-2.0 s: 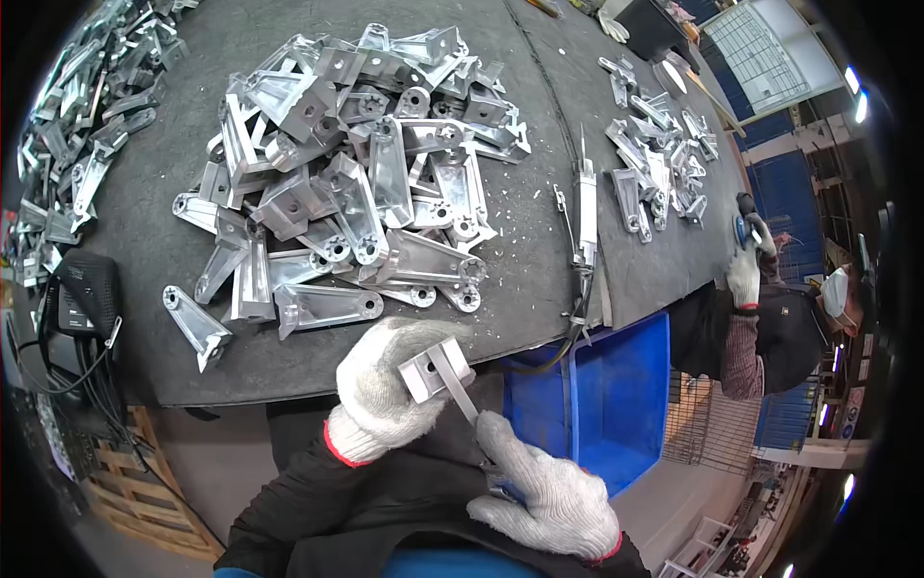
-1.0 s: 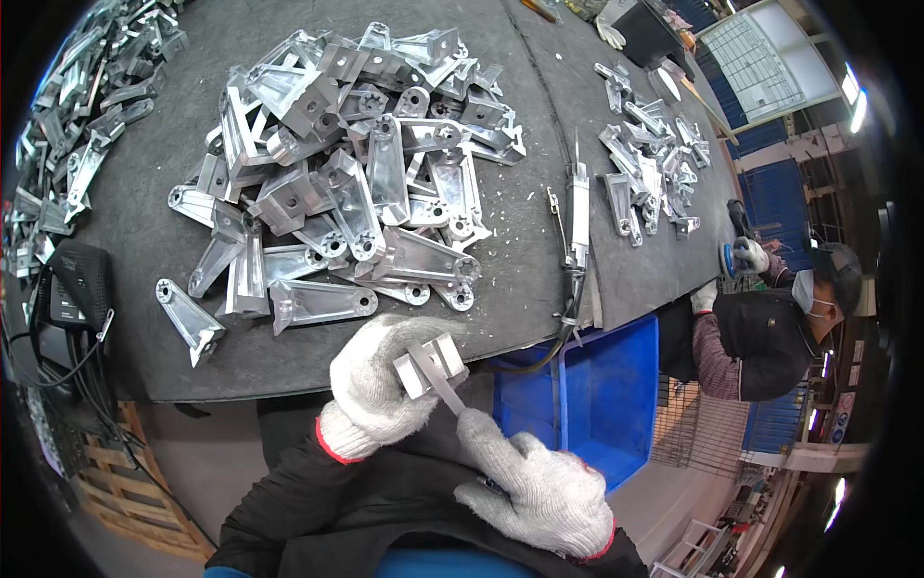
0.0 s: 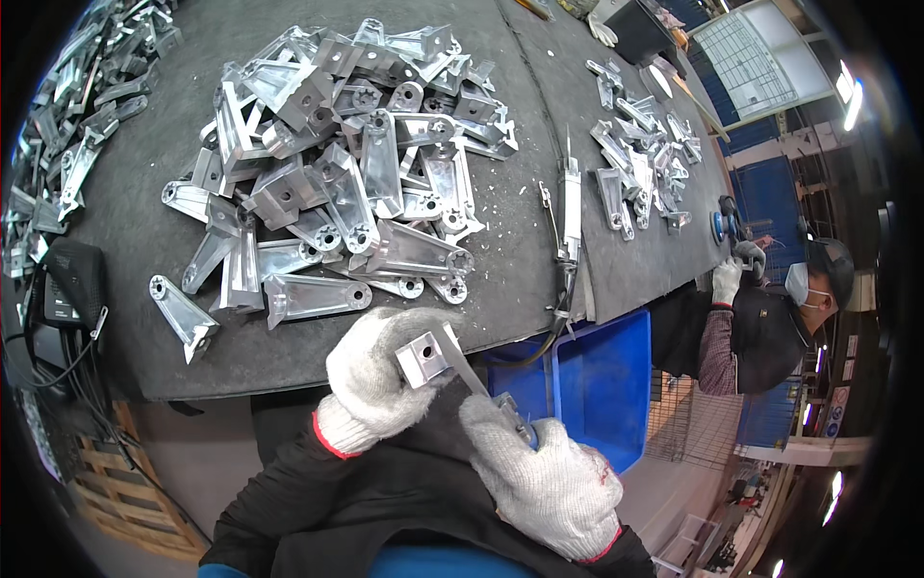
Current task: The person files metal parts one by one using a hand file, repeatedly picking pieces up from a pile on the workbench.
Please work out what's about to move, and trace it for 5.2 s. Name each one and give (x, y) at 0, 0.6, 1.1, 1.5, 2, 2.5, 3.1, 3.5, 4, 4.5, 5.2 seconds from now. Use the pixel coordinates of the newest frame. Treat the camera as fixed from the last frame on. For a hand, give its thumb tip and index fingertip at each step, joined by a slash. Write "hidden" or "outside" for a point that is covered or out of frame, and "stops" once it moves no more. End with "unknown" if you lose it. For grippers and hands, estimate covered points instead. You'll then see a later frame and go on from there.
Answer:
flat hand file with blue handle: (478, 387) (447, 398) (453, 420) (442, 424) (445, 423) (445, 419) (444, 416) (433, 419) (428, 416) (421, 443) (470, 401)
silver metal bracket: (426, 358) (416, 358) (409, 355) (404, 355) (406, 353) (403, 351) (401, 350) (404, 351) (400, 351) (404, 347) (413, 345)
left hand: (445, 369)/(435, 323) (440, 376)/(430, 321) (448, 374)/(427, 319) (446, 362)/(424, 317) (447, 365)/(426, 318) (446, 362)/(424, 317) (447, 362)/(419, 316) (444, 363)/(418, 316) (443, 363)/(412, 313) (441, 359)/(408, 310) (446, 366)/(418, 311)
right hand: (485, 467)/(473, 415) (454, 502)/(460, 410) (465, 537)/(453, 437) (448, 508)/(455, 438) (453, 504)/(452, 439) (450, 500)/(448, 436) (462, 497)/(455, 422) (466, 520)/(449, 419) (460, 520)/(444, 422) (458, 520)/(435, 441) (473, 470)/(472, 425)

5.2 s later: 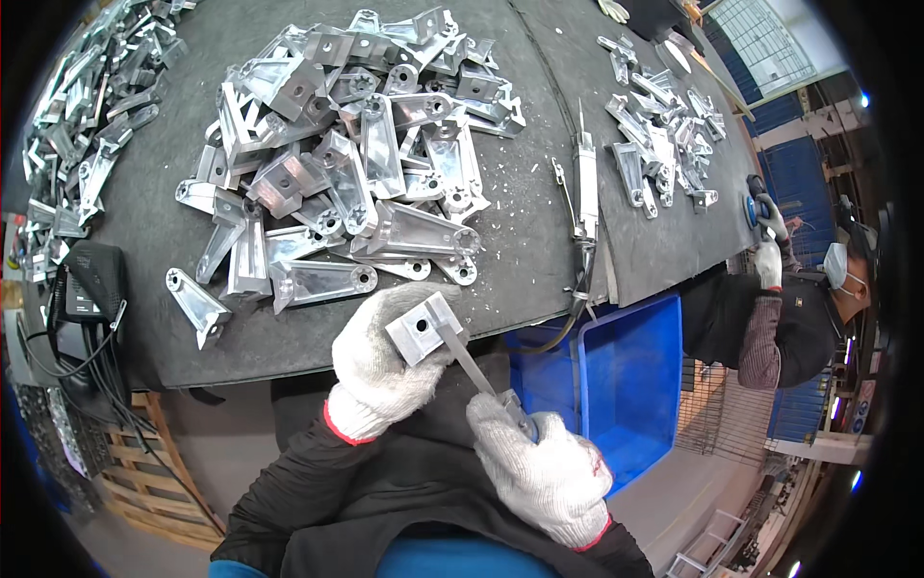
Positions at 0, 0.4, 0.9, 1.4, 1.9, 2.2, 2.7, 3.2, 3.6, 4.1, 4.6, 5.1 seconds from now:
flat hand file with blue handle: (485, 387) (501, 365) (452, 403) (541, 323) (529, 345) (517, 326) (522, 318) (506, 369) (470, 396) (466, 402) (460, 404) (485, 392)
silver metal bracket: (423, 328) (418, 328) (411, 330) (499, 316) (701, 124) hidden hidden hidden hidden hidden hidden hidden
silver metal bracket: (420, 108) (420, 108) (420, 108) (420, 108) (420, 108) (423, 109) (405, 347) (431, 346) (434, 359) stops
left hand: (457, 350)/(428, 293) (456, 346)/(430, 288) (454, 346)/(425, 294) (535, 331)/(522, 274) (696, 175)/(681, 132) (413, 128)/(419, 119) (379, 337)/(397, 305) (428, 334)/(437, 292) (444, 347)/(448, 304) (440, 367)/(448, 309) (436, 357)/(440, 307) (443, 359)/(449, 302)
right hand: (486, 460)/(486, 412) (497, 455)/(500, 398) (464, 490)/(463, 420) (508, 408)/(547, 316) (516, 402)/(539, 316) (495, 409)/(522, 322) (486, 402)/(529, 316) (482, 483)/(528, 373) (466, 498)/(492, 400) (471, 504)/(485, 400) (466, 511)/(482, 407) (475, 492)/(494, 400)

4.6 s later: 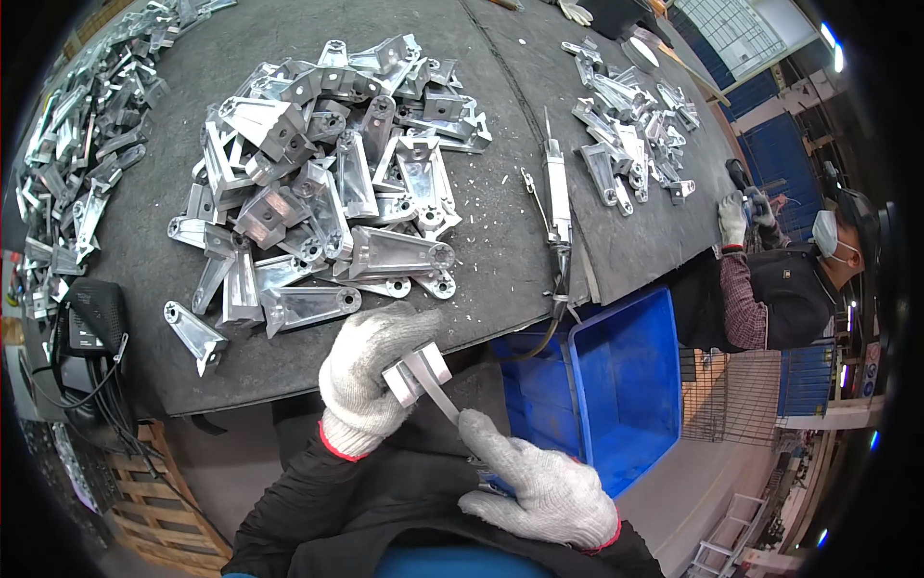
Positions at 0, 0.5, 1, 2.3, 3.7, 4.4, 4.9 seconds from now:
flat hand file with blue handle: (453, 413) (476, 400) (491, 401) (443, 386) (450, 383) (484, 357) (533, 313)
silver metal bracket: (417, 374) (423, 371) (412, 359) (410, 343) (417, 340) (436, 328) (432, 312)
left hand: (427, 370)/(426, 322) (433, 371)/(433, 317) (420, 360)/(418, 311) (448, 352)/(417, 309) (452, 356)/(424, 307) (462, 345)/(435, 295) (456, 332)/(434, 285)
right hand: (468, 516)/(474, 414) (475, 497)/(485, 407) (483, 492)/(500, 406) (449, 484)/(459, 394) (460, 487)/(468, 392) (491, 444)/(479, 376) (510, 415)/(541, 313)

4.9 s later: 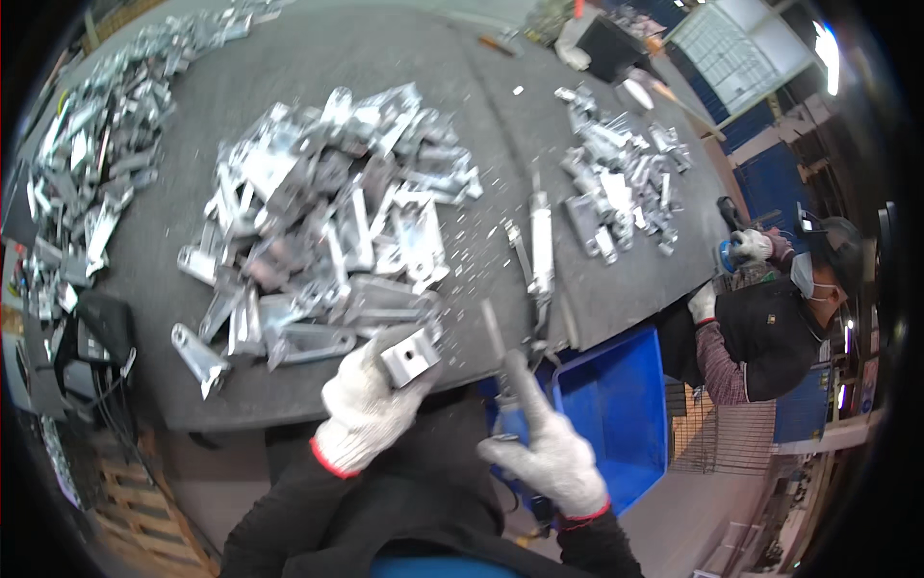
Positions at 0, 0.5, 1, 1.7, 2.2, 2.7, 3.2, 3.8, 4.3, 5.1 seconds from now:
flat hand file with blue handle: (502, 358) (496, 383) (480, 359) (457, 388) (464, 416) (449, 426) (442, 445) (478, 415) (470, 422) (456, 441)
silver metal bracket: (410, 357) (624, 189) hidden hidden hidden hidden hidden hidden hidden hidden
silver metal bracket: (420, 243) (420, 243) (402, 241) (397, 398) (423, 389) (425, 393) (424, 394) (428, 394) (415, 389) (414, 387)
left hand: (433, 375)/(413, 332) (624, 222)/(603, 188) (392, 213)/(386, 198) (407, 383)/(411, 348) (438, 386)/(440, 338) (425, 388)/(444, 351) (427, 389)/(441, 354) (443, 394)/(448, 351) (421, 389)/(436, 350) (415, 387)/(433, 346)
right hand: (481, 450)/(510, 359) (465, 442)/(497, 360) (460, 441)/(485, 356) (439, 489)/(474, 381) (458, 506)/(485, 417) (455, 511)/(467, 427) (474, 531)/(457, 444) (467, 507)/(488, 420) (473, 505)/(486, 431) (464, 517)/(470, 449)

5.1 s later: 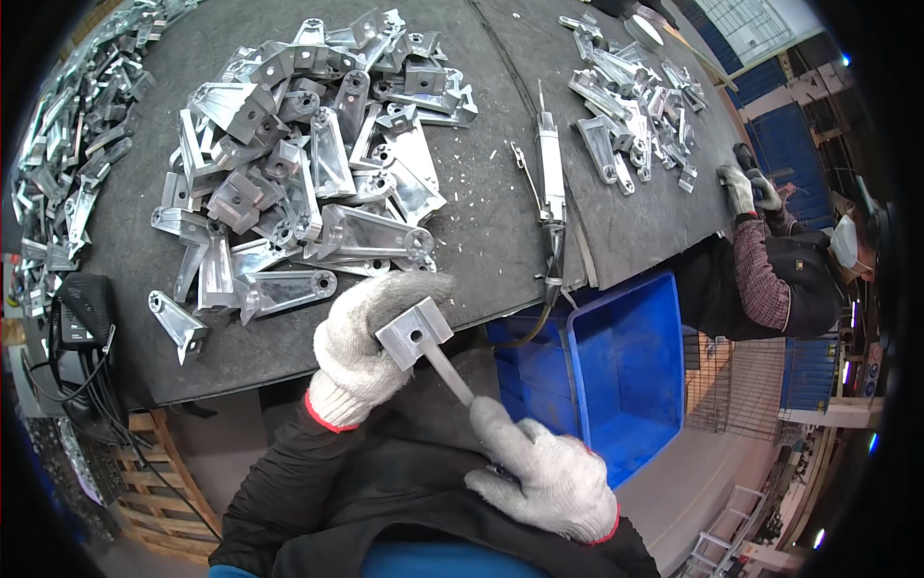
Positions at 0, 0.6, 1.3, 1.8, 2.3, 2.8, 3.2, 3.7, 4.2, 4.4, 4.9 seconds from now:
flat hand file with blue handle: (466, 397) (464, 410) (470, 403) (498, 379) (536, 334) (536, 348) (482, 341) (489, 338) (499, 352) (472, 375) (453, 405)
silver metal bracket: (414, 332) (414, 335) (414, 332) (425, 327) (520, 266) hidden hidden hidden hidden hidden hidden
silver metal bracket: (370, 237) (370, 237) (370, 237) (370, 237) (370, 237) (370, 237) (366, 241) (334, 340) (390, 341) (399, 348) (420, 366)
left hand: (416, 333)/(436, 282) (423, 335)/(422, 278) (419, 333)/(434, 282) (425, 322)/(444, 279) (539, 273)/(512, 206) (638, 199)/(645, 157) (389, 260)/(393, 240) (307, 348)/(303, 334) (394, 337)/(401, 284) (403, 356)/(420, 301) (437, 367)/(443, 316)
right hand: (473, 487)/(481, 407) (482, 514)/(471, 414) (483, 496)/(480, 410) (505, 442)/(489, 404) (504, 429)/(546, 336) (515, 410)/(547, 321) (471, 433)/(492, 346) (469, 433)/(493, 344) (464, 480)/(513, 359) (462, 489)/(500, 379) (451, 505)/(475, 415)

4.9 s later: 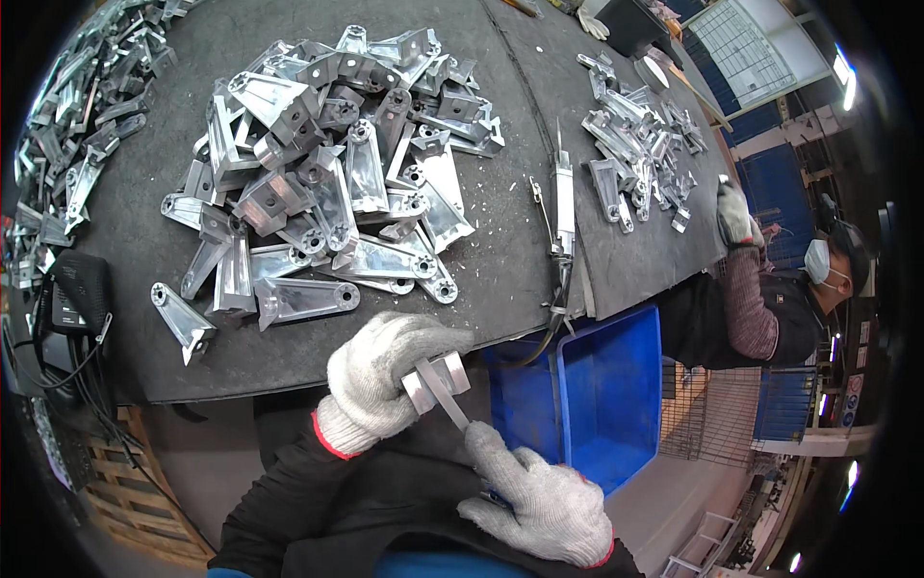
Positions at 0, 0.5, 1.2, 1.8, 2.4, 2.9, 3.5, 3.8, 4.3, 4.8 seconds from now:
flat hand file with blue handle: (461, 419) (446, 435) (478, 416) (504, 397) (466, 428) (437, 452) (471, 423) (483, 413) (511, 386) (495, 395)
silver metal bracket: (436, 381) (434, 382) (443, 380) (420, 361) (430, 362) (425, 363) (424, 364) (432, 360) (438, 345) (613, 162)
left hand: (450, 383)/(460, 336) (443, 383)/(461, 337) (448, 376)/(460, 336) (436, 368)/(451, 321) (436, 367)/(446, 320) (425, 372)/(434, 325) (430, 372)/(436, 312) (433, 368)/(449, 316) (434, 355)/(457, 308) (617, 192)/(606, 163)
right hand: (459, 513)/(480, 428) (488, 537)/(468, 445) (468, 519)/(490, 422) (491, 485)/(510, 411) (464, 507)/(474, 440) (476, 540)/(460, 451) (477, 512)/(480, 435) (482, 482)/(482, 431) (495, 475)/(513, 399) (476, 464)/(493, 377)

